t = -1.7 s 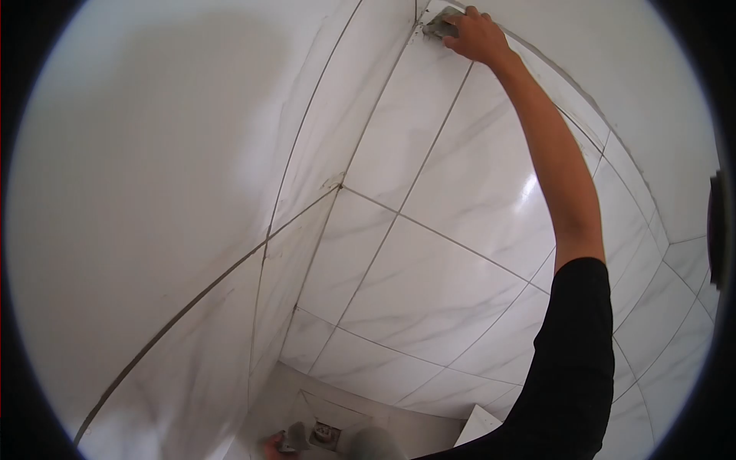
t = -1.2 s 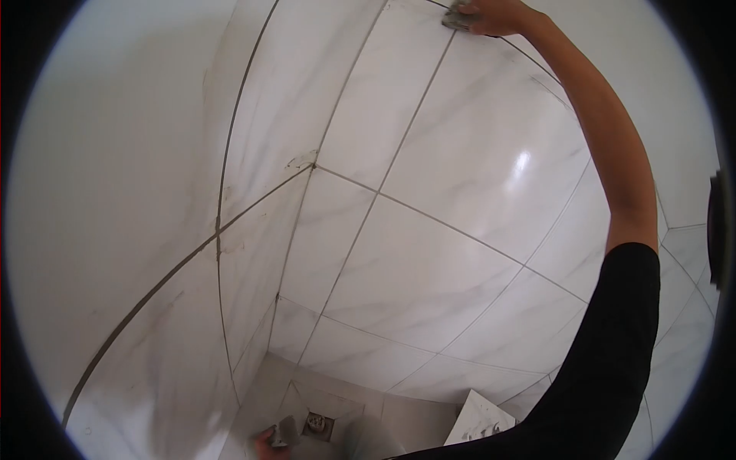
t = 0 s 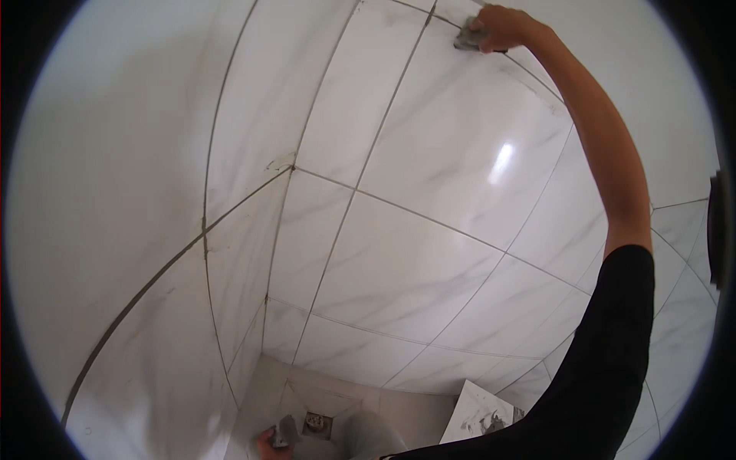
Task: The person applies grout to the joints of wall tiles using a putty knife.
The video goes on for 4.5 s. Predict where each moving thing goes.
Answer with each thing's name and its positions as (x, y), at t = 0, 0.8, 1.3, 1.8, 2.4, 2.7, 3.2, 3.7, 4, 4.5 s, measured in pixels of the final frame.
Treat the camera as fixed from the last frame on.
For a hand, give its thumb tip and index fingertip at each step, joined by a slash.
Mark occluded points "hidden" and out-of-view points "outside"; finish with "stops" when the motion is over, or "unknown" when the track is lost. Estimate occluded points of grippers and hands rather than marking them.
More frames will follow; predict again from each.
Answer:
grout-smeared rectangular scraper: (470, 36) outside (417, 12) (409, 30) (437, 56) (411, 31) (421, 60) (391, 92) (421, 257) (407, 401)
scraper with grout lump: (283, 432) (282, 432) (285, 431) (283, 433) (287, 433) (285, 433) (287, 434) (287, 433) (293, 437) (338, 418)
left hand: (286, 433)/(274, 427) (281, 434)/(274, 428) (283, 433)/(273, 427) (287, 437)/(275, 428) (283, 435)/(281, 430) (269, 434)/(273, 427) (270, 432)/(275, 426) (272, 433)/(276, 426) (278, 437)/(280, 430) (313, 413)/(323, 404)
right hand: (483, 48)/(475, 25) outside (417, 6)/(435, 9) (403, 39)/(419, 37) (442, 59)/(444, 36) (406, 49)/(423, 43) (428, 84)/(421, 50) (389, 113)/(406, 95) (432, 256)/(401, 253) (419, 410)/(399, 394)

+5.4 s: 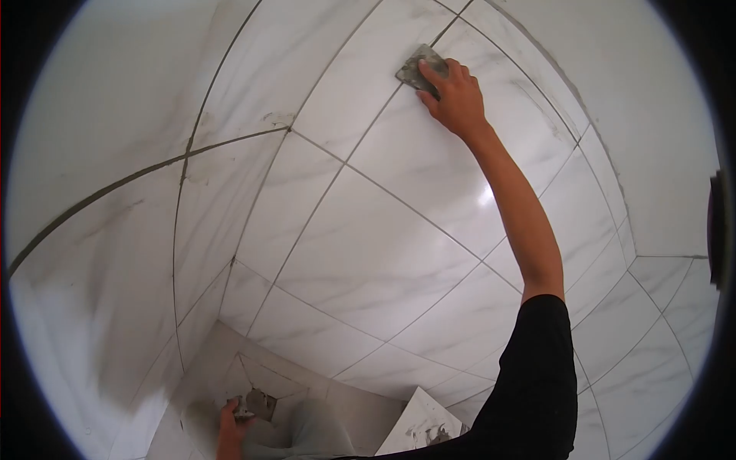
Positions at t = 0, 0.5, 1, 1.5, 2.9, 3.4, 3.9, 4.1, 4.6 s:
grout-smeared rectangular scraper: (422, 70) (399, 119) (382, 104) (372, 148) (444, 40) (318, 185) (319, 341) (319, 306) (479, 13)
scraper with grout lump: (250, 406) (246, 403) (245, 401) (244, 400) (245, 401) (247, 402) (268, 334) (271, 336) (243, 389)
left hand: (234, 400)/(238, 398) (230, 397)/(235, 395) (229, 397)/(234, 395) (228, 397)/(232, 394) (229, 397)/(234, 393) (231, 397)/(236, 394) (241, 332)/(256, 322) (238, 336)/(255, 321) (221, 388)/(231, 382)
right hand: (428, 92)/(424, 65) (397, 131)/(405, 99) (374, 118)/(397, 100) (374, 172)/(376, 140) (440, 43)/(460, 46) (309, 198)/(327, 183) (342, 361)/(316, 325) (333, 333)/(320, 301) (468, 17)/(487, 22)

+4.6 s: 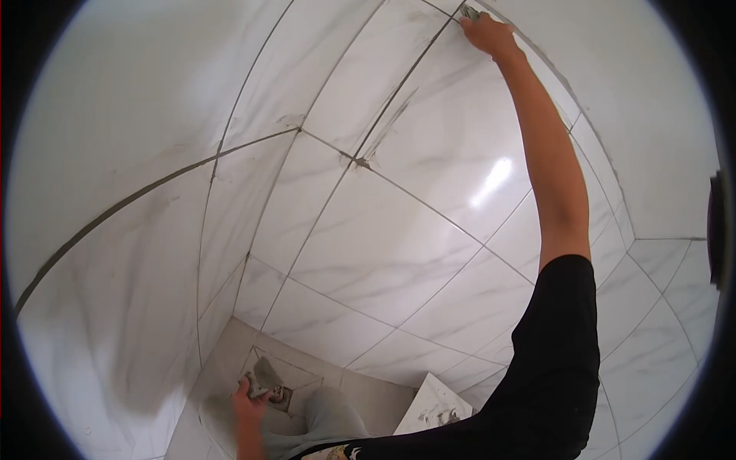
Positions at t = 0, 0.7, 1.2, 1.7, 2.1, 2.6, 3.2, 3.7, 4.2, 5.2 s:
grout-smeared rectangular scraper: (469, 15) (436, 11) (340, 157) (371, 127) outside outside (437, 3) (381, 147) (324, 157) (325, 148)
left hand: (241, 378)/(250, 371) (242, 386)/(249, 382) (242, 384)/(250, 380) (245, 387)/(251, 382) (258, 387)/(250, 380) (252, 389)/(248, 381) (259, 393)/(250, 381) (248, 387)/(253, 383) stops
right hand: (459, 20)/(477, 22) (432, 12)/(443, 10) (335, 166)/(357, 161) (369, 140)/(390, 120) (416, 2)/outside (423, 7)/outside (436, 9)/(439, 0) (386, 170)/(388, 127) (315, 188)/(326, 148) (325, 169)/(324, 142)

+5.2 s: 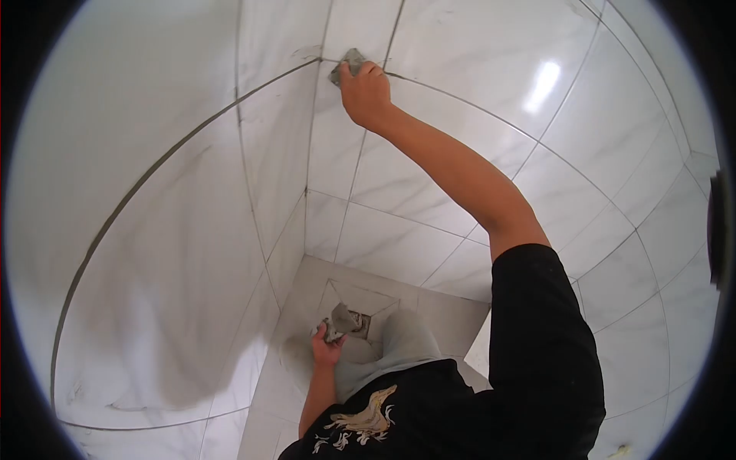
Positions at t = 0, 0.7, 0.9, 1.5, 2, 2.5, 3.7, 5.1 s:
grout-smeared rectangular scraper: (348, 68) (346, 68) (338, 99) (393, 188) (399, 244) (335, 70) (340, 76) (414, 108)
scraper with grout lump: (338, 322) (339, 323) (340, 323) (335, 295) (338, 269) (345, 326) (341, 326) (338, 327)
left hand: (321, 323)/(328, 319) (321, 323)/(328, 319) (322, 324)/(328, 319) (316, 295)/(325, 290) (314, 265)/(325, 260) (327, 326)/(333, 324) stops
right hand: (354, 87)/(345, 63) (330, 97)/(347, 63) (330, 118)/(342, 85) (405, 208)/(393, 163) (423, 257)/(384, 232) (323, 98)/(341, 55) (358, 95)/(341, 66) (414, 128)/(411, 93)

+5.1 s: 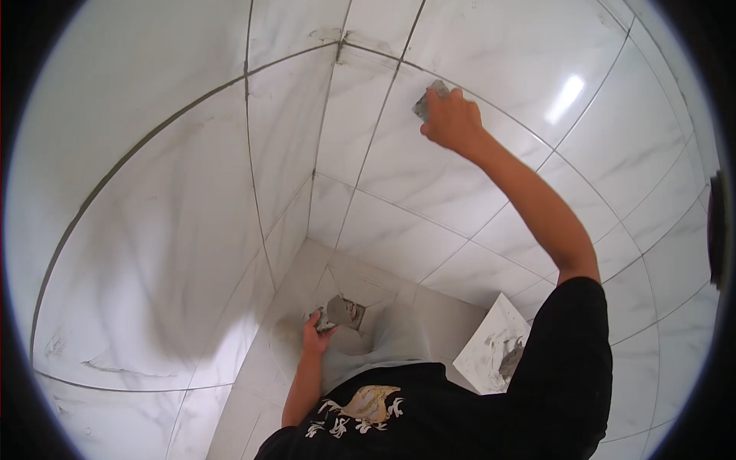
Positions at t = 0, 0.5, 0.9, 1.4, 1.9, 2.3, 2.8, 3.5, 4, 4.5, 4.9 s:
grout-smeared rectangular scraper: (430, 101) (424, 79) (396, 111) (489, 117) (524, 158) (543, 145) (514, 145) (486, 114) (462, 95) (517, 150) (459, 139)
right hand: (428, 122)/(428, 86) (404, 98)/(436, 67) (383, 123)/(406, 94) (480, 142)/(492, 109) (506, 163)/(539, 159) (529, 137)/(540, 156) (494, 156)/(528, 149) (459, 122)/(501, 115) (453, 123)/(468, 87) (504, 168)/(534, 139) (446, 142)/(481, 125)

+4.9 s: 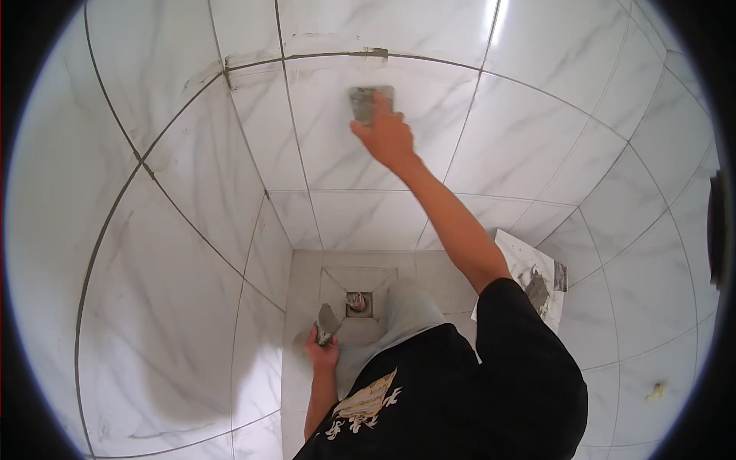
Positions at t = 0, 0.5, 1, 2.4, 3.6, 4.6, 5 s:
grout-smeared rectangular scraper: (370, 105) (370, 52) (317, 188) (232, 86) (335, 287) (380, 294) (421, 255)
scraper with grout lump: (327, 324) (328, 324) (310, 301) (327, 315) (312, 318) (340, 296) (334, 312)
left hand: (312, 327)/(316, 322) (314, 326)/(318, 322) (294, 309)/(299, 302) (313, 320)/(318, 314) (291, 326)/(298, 313) (341, 319)/(317, 290) (330, 325)/(325, 309)
right hand: (359, 114)/(389, 80) (342, 56)/(391, 59) (327, 191)/(309, 174) (228, 112)/(236, 69) (352, 299)/(323, 275) (398, 266)/(367, 293) (444, 233)/(401, 261)

